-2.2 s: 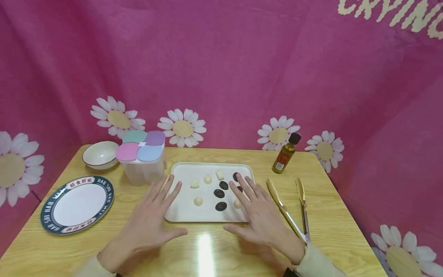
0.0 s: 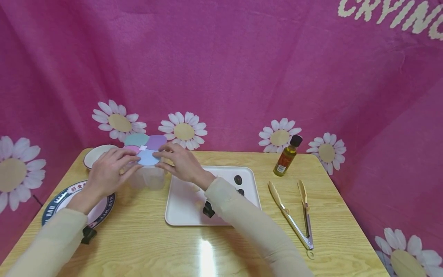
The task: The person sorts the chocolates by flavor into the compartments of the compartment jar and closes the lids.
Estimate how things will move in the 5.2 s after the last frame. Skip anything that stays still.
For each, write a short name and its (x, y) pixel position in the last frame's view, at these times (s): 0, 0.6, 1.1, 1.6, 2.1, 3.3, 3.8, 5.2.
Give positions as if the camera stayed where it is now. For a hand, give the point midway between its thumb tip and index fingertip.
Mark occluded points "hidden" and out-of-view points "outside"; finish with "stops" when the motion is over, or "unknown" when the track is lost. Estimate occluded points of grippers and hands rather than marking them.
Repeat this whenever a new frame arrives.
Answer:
left hand: (146, 162) (143, 163) (146, 167) (146, 166) (145, 165) (141, 151) (141, 148) (142, 147)
right hand: (161, 160) (157, 165) (157, 165) (157, 164) (156, 163) (160, 149) (163, 147) (283, 190)

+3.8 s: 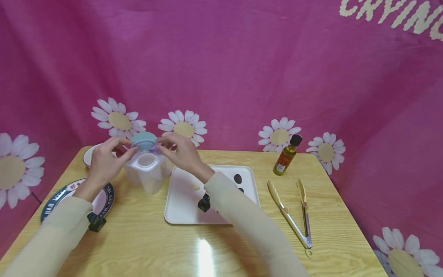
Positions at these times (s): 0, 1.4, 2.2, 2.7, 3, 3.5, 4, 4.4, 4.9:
metal tongs with yellow tips: (296, 211) (296, 211) (296, 211) (296, 211) (295, 209) (297, 202) (285, 199) (279, 205) (273, 213)
right hand: (162, 146) (282, 190) (298, 212) (296, 214) (297, 214) (301, 203) (291, 199) (287, 206) (284, 215)

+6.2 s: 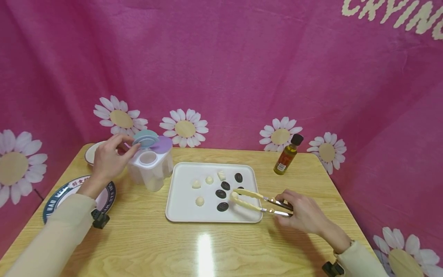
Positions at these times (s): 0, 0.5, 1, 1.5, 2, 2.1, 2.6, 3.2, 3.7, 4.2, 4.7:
metal tongs with yellow tips: (265, 205) (234, 186) (204, 169) (181, 157) (180, 158) (181, 158) (200, 162) (223, 176) (234, 187) (232, 198) (229, 203)
round white chocolate: (235, 195) (204, 178) (171, 163) (150, 152) (152, 182) stops
right hand: (276, 207) (249, 189) (219, 171) (199, 160) (196, 159) (198, 160) (216, 163) (238, 177) (249, 187) (247, 198) (243, 202)

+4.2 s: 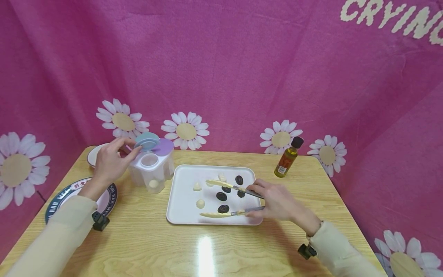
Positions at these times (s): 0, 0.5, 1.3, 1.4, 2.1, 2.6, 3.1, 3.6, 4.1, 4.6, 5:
metal tongs with yellow tips: (233, 200) (230, 205) (226, 204) (226, 204) (220, 187) (200, 169) (185, 159) (181, 158) (186, 160) (209, 165) (220, 174)
round white chocolate: (200, 204) (200, 204) (200, 202) (200, 202) (191, 182) (167, 163) (153, 154) (150, 155) (156, 181) stops
right hand: (248, 200) (243, 204) (240, 202) (240, 202) (234, 189) (216, 172) (202, 161) (197, 161) (202, 161) (224, 168) (234, 176)

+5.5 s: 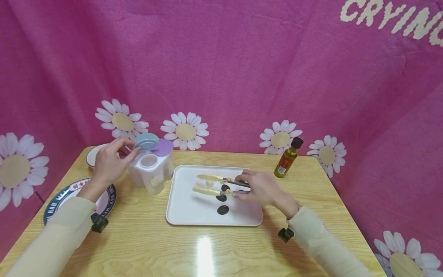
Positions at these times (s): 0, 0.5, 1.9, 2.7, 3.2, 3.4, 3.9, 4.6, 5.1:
metal tongs with yellow tips: (224, 186) (221, 189) (216, 181) (184, 159) (179, 159) (179, 159) (197, 164) (230, 179) (233, 183)
heart-shaped white chocolate: (197, 185) (197, 185) (191, 178) (155, 155) (151, 156) (154, 178) hidden hidden hidden
right hand: (237, 187) (235, 190) (229, 183) (200, 161) (195, 161) (196, 161) (213, 166) (242, 180) (245, 183)

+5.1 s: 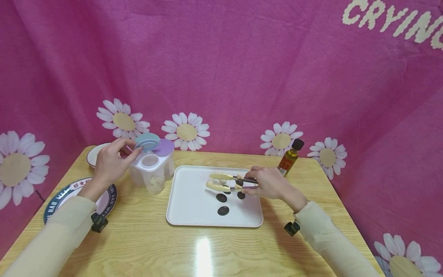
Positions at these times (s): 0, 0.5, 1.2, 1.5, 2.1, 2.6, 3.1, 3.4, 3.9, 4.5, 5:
metal tongs with yellow tips: (233, 184) (233, 185) (226, 186) (218, 180) (195, 161) (180, 159) (195, 163) (217, 168) (241, 176) (244, 180) (238, 179)
oval white chocolate: (210, 182) (210, 183) (201, 183) (191, 177) (163, 158) (149, 156) (151, 181) stops
right hand: (246, 184) (245, 185) (237, 186) (231, 181) (212, 165) (197, 160) (212, 165) (231, 170) (253, 179) (255, 181) (249, 180)

